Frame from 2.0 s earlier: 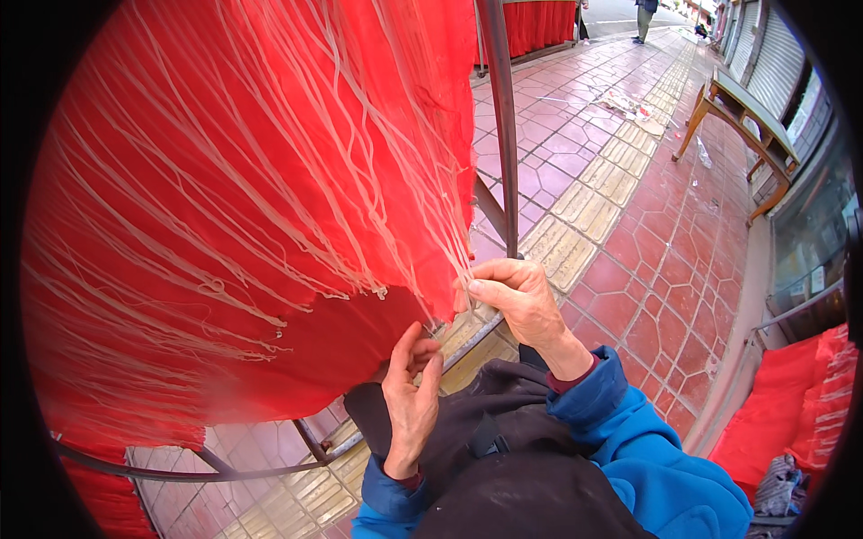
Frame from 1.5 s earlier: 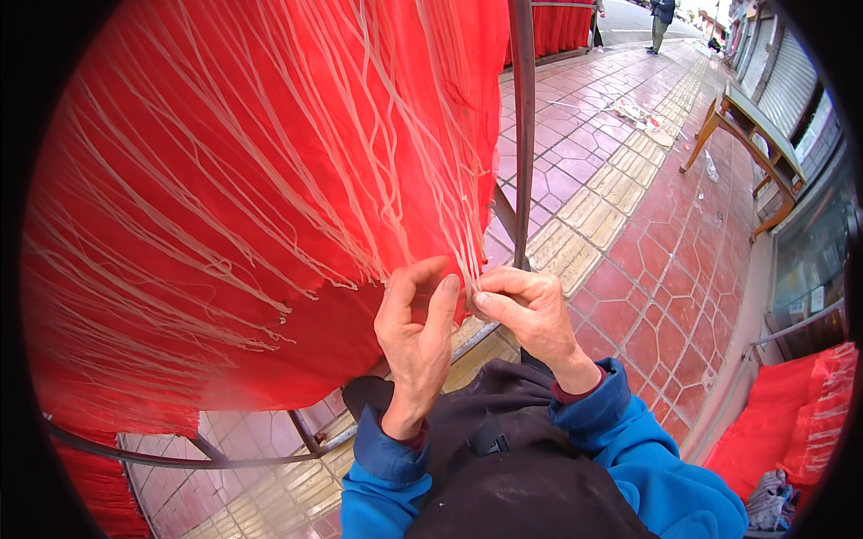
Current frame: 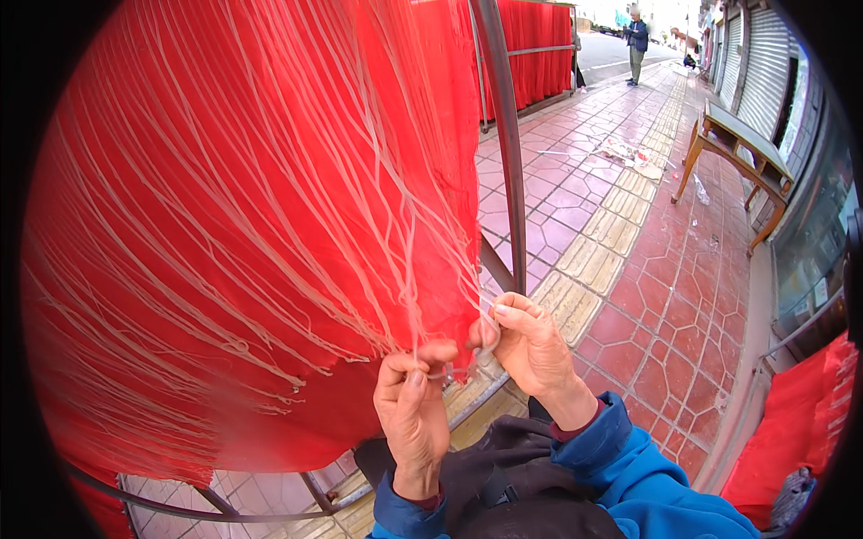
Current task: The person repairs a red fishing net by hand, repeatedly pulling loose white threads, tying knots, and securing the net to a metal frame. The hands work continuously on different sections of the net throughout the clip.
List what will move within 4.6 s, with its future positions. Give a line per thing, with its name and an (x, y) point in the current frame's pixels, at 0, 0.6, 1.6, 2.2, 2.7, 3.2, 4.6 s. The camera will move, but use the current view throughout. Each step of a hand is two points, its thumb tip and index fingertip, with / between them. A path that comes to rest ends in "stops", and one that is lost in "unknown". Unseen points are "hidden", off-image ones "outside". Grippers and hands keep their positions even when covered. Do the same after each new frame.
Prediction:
red net sheet: (276, 222) (276, 222) (276, 222) (276, 222) (284, 267) (264, 252) (209, 241)
bunch of loose white threads: (425, 269) (420, 251) (447, 293) (434, 301) (408, 278) (402, 259) (445, 291)
left hand: (414, 368)/(418, 364) (381, 428)/(385, 419) (460, 339)/(454, 335) (411, 349)/(415, 341) (380, 360)/(382, 355) (378, 368)/(385, 362) (431, 364)/(431, 354)
right hand: (501, 305)/(495, 311) (512, 303)/(509, 305) (481, 349)/(474, 347) (528, 324)/(519, 324) (559, 281)/(555, 287) (545, 281)/(539, 281) (512, 317)/(495, 320)

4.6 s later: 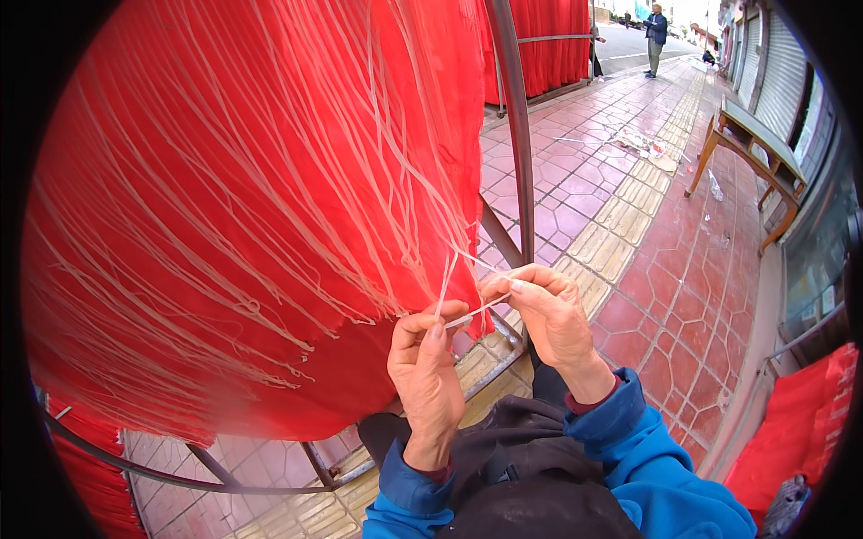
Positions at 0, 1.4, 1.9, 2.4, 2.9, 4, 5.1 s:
red net sheet: (276, 202) (276, 202) (276, 202) (276, 202) (276, 202) (276, 202) (296, 180)
bunch of loose white threads: (452, 256) (427, 206) (419, 186) (412, 185) (408, 178) (394, 207) (392, 227)
left hand: (436, 326)/(436, 317) (475, 314)/(473, 310) (417, 250)/(417, 249) (420, 222)/(426, 225) (380, 243)/(390, 242) (399, 325)/(400, 320) (432, 368)/(435, 365)
right hand: (516, 284)/(500, 287) (446, 232)/(436, 237) (444, 219)/(428, 226) (443, 234)/(430, 243) (504, 191)/(487, 201) (497, 323)/(483, 328) (511, 257)/(498, 254)

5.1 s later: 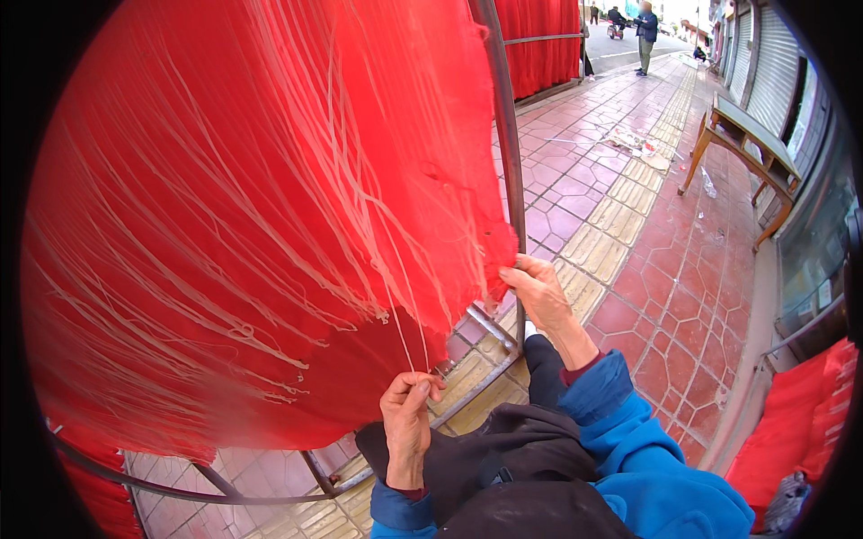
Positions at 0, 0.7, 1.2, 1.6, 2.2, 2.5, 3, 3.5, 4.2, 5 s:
red net sheet: (283, 202) (293, 238) (288, 214) (289, 189) (268, 191) (267, 189) (254, 191) (251, 181) (273, 172) (279, 183)
bunch of loose white threads: (378, 263) (431, 279) (423, 257) (424, 222) (424, 222) (414, 179) (398, 186) (420, 202) (426, 223) (439, 246)
left hand: (427, 384)/(429, 380) (453, 388)/(463, 385) (457, 402)/(467, 398) (475, 390)/(491, 383) (414, 308)/(405, 305) (431, 208)/(420, 219) (382, 247)/(385, 251) (460, 283)/(444, 267) (480, 337)/(469, 333) (518, 385)/(514, 373)
right hand: (502, 271)/(489, 269) (615, 287)/(607, 285) (604, 284)/(595, 282) (597, 286)/(590, 283) (589, 306)/(585, 316) (585, 306)/(579, 314) (589, 290)/(584, 294) (585, 292)/(582, 299) stops

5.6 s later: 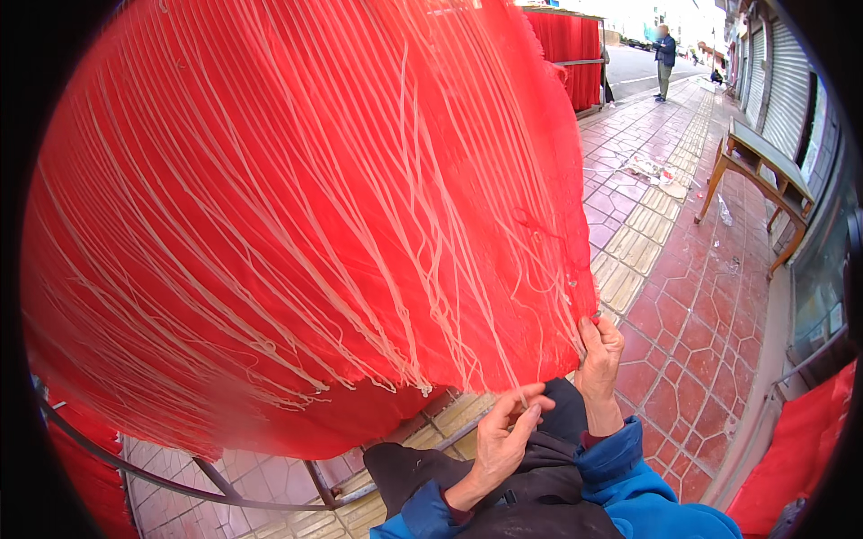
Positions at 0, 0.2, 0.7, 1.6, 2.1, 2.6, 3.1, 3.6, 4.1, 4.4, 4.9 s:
red net sheet: (317, 216) (332, 220) (342, 223) (311, 222) (309, 213) (311, 204) (330, 202) (353, 215) (348, 229) stops
bunch of loose white threads: (452, 269) (448, 266) (433, 261) (422, 202) (421, 235) (425, 258) (422, 271) (425, 281) (448, 275) stops
left hand: (538, 412)/(544, 393) (545, 416)/(549, 386) (542, 426)/(539, 395) (437, 231)/(427, 229) (426, 278)/(405, 254) (446, 340)/(427, 307) (476, 391)/(457, 359) (488, 413)/(483, 406) (502, 402)/(510, 399) (477, 377)/(467, 371) (481, 361)/(480, 357)

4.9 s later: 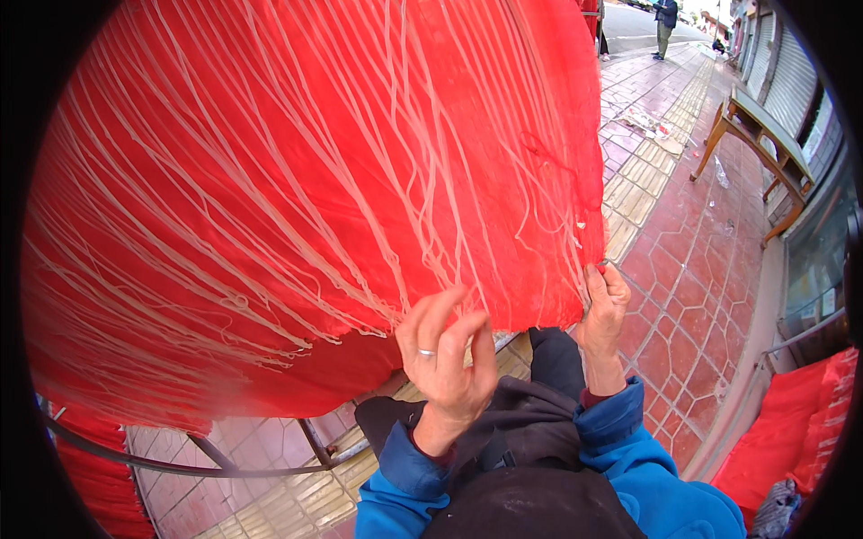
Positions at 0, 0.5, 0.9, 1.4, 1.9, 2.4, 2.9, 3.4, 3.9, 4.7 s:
red net sheet: (324, 168) (329, 186) (329, 188) (305, 157) (304, 171) (311, 169) (318, 166) (312, 175) (295, 163) (288, 168)
left hand: (478, 315)/(478, 312) (527, 339)/(530, 323) (523, 341)/(528, 331) (493, 345)/(488, 324) (490, 344)/(500, 330) (464, 314)/(458, 315) (460, 301)/(457, 299) (468, 368)/(467, 371) (498, 357)/(497, 358) (444, 330)/(437, 320)

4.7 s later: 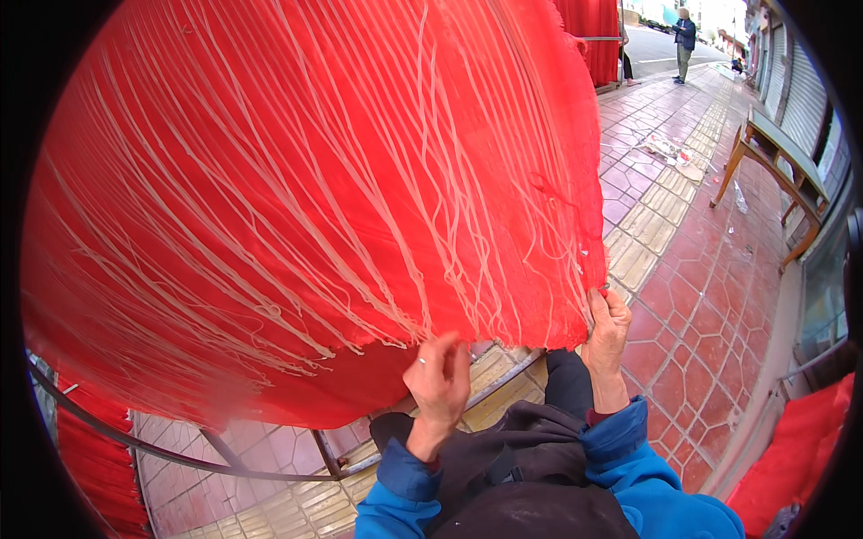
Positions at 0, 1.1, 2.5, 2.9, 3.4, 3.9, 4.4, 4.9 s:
red net sheet: (324, 189) (318, 188) (329, 193) (320, 180) (328, 172) (336, 171) (320, 163) (331, 159)
bunch of loose white threads: (452, 236) (434, 243) (446, 259) (451, 241) (466, 224) stops
left hand: (461, 347)/(455, 337) (430, 342)/(423, 341) (462, 386)/(464, 379) (478, 380)/(478, 376) (481, 373)/(476, 367) (527, 353)/(530, 319) (517, 364)/(522, 331) (507, 361)/(515, 333)
right hand: (593, 292)/(588, 294) (593, 293)/(588, 297) (592, 294)/(587, 296) (590, 295)/(588, 304) (586, 299)/(581, 301) (578, 309)/(572, 310) (559, 292)/(560, 250) (575, 234)/(556, 233)

